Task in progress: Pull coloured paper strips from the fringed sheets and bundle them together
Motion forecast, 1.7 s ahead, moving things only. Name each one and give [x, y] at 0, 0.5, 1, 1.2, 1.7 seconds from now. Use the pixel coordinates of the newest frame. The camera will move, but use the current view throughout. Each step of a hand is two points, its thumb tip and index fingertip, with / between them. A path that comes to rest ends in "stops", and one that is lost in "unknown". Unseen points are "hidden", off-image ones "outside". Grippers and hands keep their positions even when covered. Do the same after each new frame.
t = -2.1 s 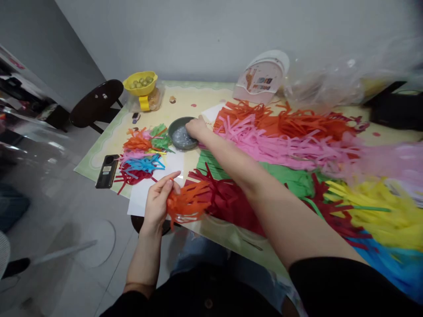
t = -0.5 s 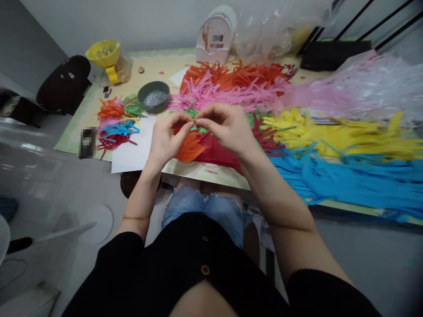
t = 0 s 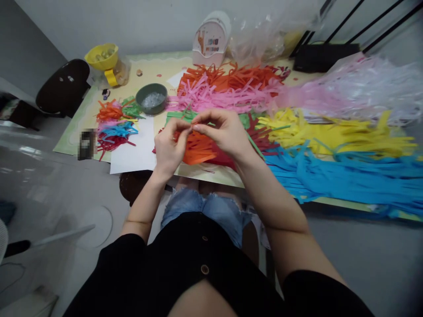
orange paper strip bundle: [198, 149] [197, 150] [193, 153] [185, 156] hidden
left hand: [195, 125]/[188, 128] [197, 133]/[192, 130] [189, 136]/[191, 138] [185, 139]/[186, 144] unknown
right hand: [189, 127]/[191, 127] [189, 128]/[192, 129] [183, 136]/[187, 136] [180, 128]/[185, 131] [250, 118]/[250, 120]

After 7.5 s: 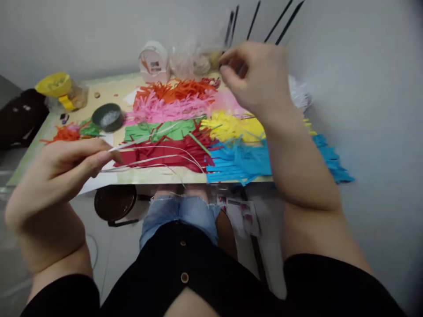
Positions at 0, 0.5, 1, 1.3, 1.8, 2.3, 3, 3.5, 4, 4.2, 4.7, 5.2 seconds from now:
orange paper strip bundle: [66, 135] [66, 135] [66, 135] [66, 135] [66, 135] [66, 135] [66, 135] [66, 135] [66, 135] [54, 151] [73, 150] [76, 160]
thin white ribbon: hidden hidden [148, 176] [159, 167] [156, 161] [153, 158] [136, 169] hidden hidden hidden [120, 169] [120, 172]
right hand: [229, 74]/[225, 69] [171, 174]/[170, 175] [138, 169]/[149, 164] [147, 155]/[157, 157] [145, 139]/[152, 145] [144, 137]/[149, 142] [133, 165]/[137, 167] [141, 168]/[147, 171] [135, 167]/[142, 170] [136, 166]/[142, 170] [105, 149]/[112, 152] [107, 149]/[112, 153]

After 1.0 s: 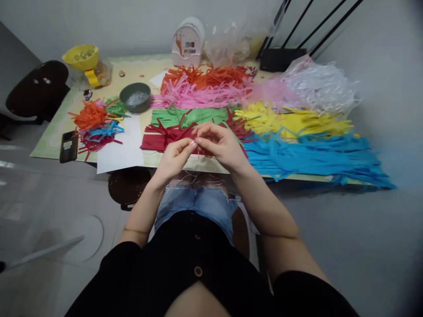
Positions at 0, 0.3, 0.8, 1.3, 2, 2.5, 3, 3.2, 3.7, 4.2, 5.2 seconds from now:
orange paper strip bundle: [90, 115] [90, 115] [90, 115] [90, 115] [90, 115] [90, 115] [90, 115] [80, 122] [122, 112] [143, 117] [145, 117]
thin white ribbon: [198, 151] [209, 144] [209, 136] [206, 133] [177, 146] hidden hidden hidden [165, 142] [169, 144] [172, 144]
left hand: [203, 141]/[196, 153] [196, 132]/[189, 147] [195, 124]/[189, 140] [193, 125]/[186, 142] [180, 143]/[183, 155] [108, 116]/[112, 117] unknown
right hand: [194, 141]/[196, 140] [200, 128]/[204, 134] [202, 110]/[203, 119] [199, 108]/[199, 116] [176, 141]/[178, 144] [182, 145]/[183, 151] [176, 143]/[178, 149] [176, 143]/[177, 149] [153, 118]/[157, 123] [158, 117]/[162, 123] [159, 119]/[162, 124]

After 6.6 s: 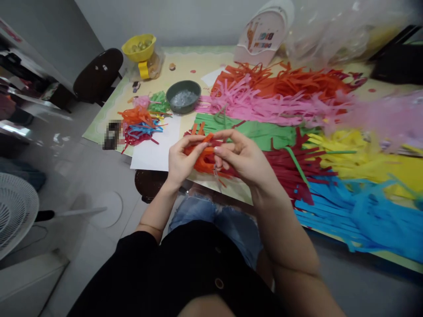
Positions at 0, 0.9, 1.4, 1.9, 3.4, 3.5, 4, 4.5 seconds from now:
orange paper strip bundle: [206, 158] [207, 158] [208, 169] [206, 168] [203, 176] [207, 177] stops
thin white ribbon: [218, 176] [218, 170] [226, 176] [223, 173] [219, 171] [220, 172] [231, 176] [229, 171]
blue paper strip bundle: [144, 129] [144, 129] [144, 129] [144, 129] [196, 143] [198, 144] [206, 152] [205, 158]
left hand: [210, 145]/[207, 141] [212, 150]/[211, 149] [173, 122]/[178, 125] [155, 106]/[156, 106] [200, 132]/[197, 123] [202, 133]/[200, 124] [208, 149]/[207, 148] [159, 110]/[157, 114]
right hand: [211, 148]/[211, 140] [208, 148]/[208, 144] [227, 142]/[231, 145] [219, 138]/[222, 142] [203, 128]/[202, 132] [206, 129]/[204, 134] [204, 136]/[209, 139] [227, 118]/[223, 121]

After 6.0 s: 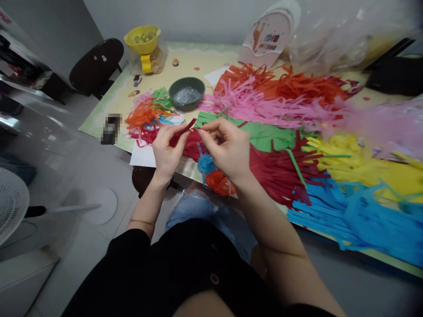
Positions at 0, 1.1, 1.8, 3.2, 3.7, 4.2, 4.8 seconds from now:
orange paper strip bundle: [218, 182] [222, 182] [224, 182] [221, 180] [223, 179] [227, 180] [229, 181]
thin white ribbon: [229, 186] [229, 169] hidden [229, 165] [232, 170] [237, 179] [240, 182]
blue paper strip bundle: [207, 164] [214, 168] [213, 165] [212, 162] [214, 161] [218, 167] [221, 167]
dark red paper strip bundle: [190, 144] [204, 155] [206, 149] [194, 145] [196, 141] [204, 148] [215, 159]
pink paper strip bundle: [142, 99] [142, 99] [142, 99] hidden [145, 96] [206, 144] [215, 144]
left hand: [190, 133]/[190, 127] [202, 135]/[203, 134] [204, 134]/[205, 131] unknown
right hand: [199, 132]/[200, 135] [210, 126]/[209, 129] [205, 134]/[214, 127] [223, 114]/[223, 117] [224, 112]/[223, 116] [220, 118]/[217, 122] [228, 125]/[225, 132]

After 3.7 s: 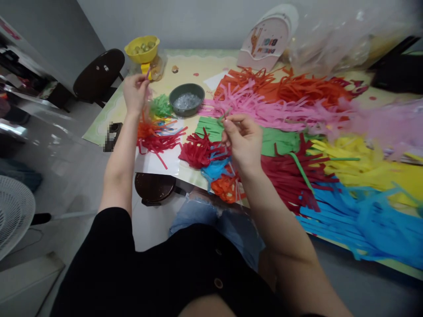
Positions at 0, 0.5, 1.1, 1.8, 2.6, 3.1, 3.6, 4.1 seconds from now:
thin white ribbon: [235, 179] [240, 190] [243, 192] [241, 193] hidden hidden hidden hidden
blue paper strip bundle: [215, 170] [220, 177] [223, 177] [223, 176] [215, 175] [212, 177] [215, 177] [220, 178]
dark red paper strip bundle: [196, 152] [202, 159] [210, 169] [226, 165] [190, 150] [188, 152] [209, 167] [213, 167]
pink paper strip bundle: [146, 104] [208, 152] [217, 153] [220, 154] [208, 152] [206, 153] [222, 160] [227, 160]
yellow paper strip bundle: [163, 121] [163, 121] [163, 121] [155, 119] [152, 119] [145, 87] [206, 143] [214, 147]
left hand: [155, 84]/[151, 84] [207, 126]/[209, 121] [215, 138]/[215, 133] [215, 155]/[220, 154] [157, 105]/[155, 104] [120, 56]/[118, 55] [203, 116]/[205, 116] [217, 127]/[214, 128]
right hand: [224, 122]/[224, 124] [220, 128]/[217, 132] [228, 135]/[226, 141] [220, 139]/[223, 144] [220, 127]/[220, 132] [212, 130]/[213, 134] [218, 129]/[220, 134] [222, 130]/[228, 134]

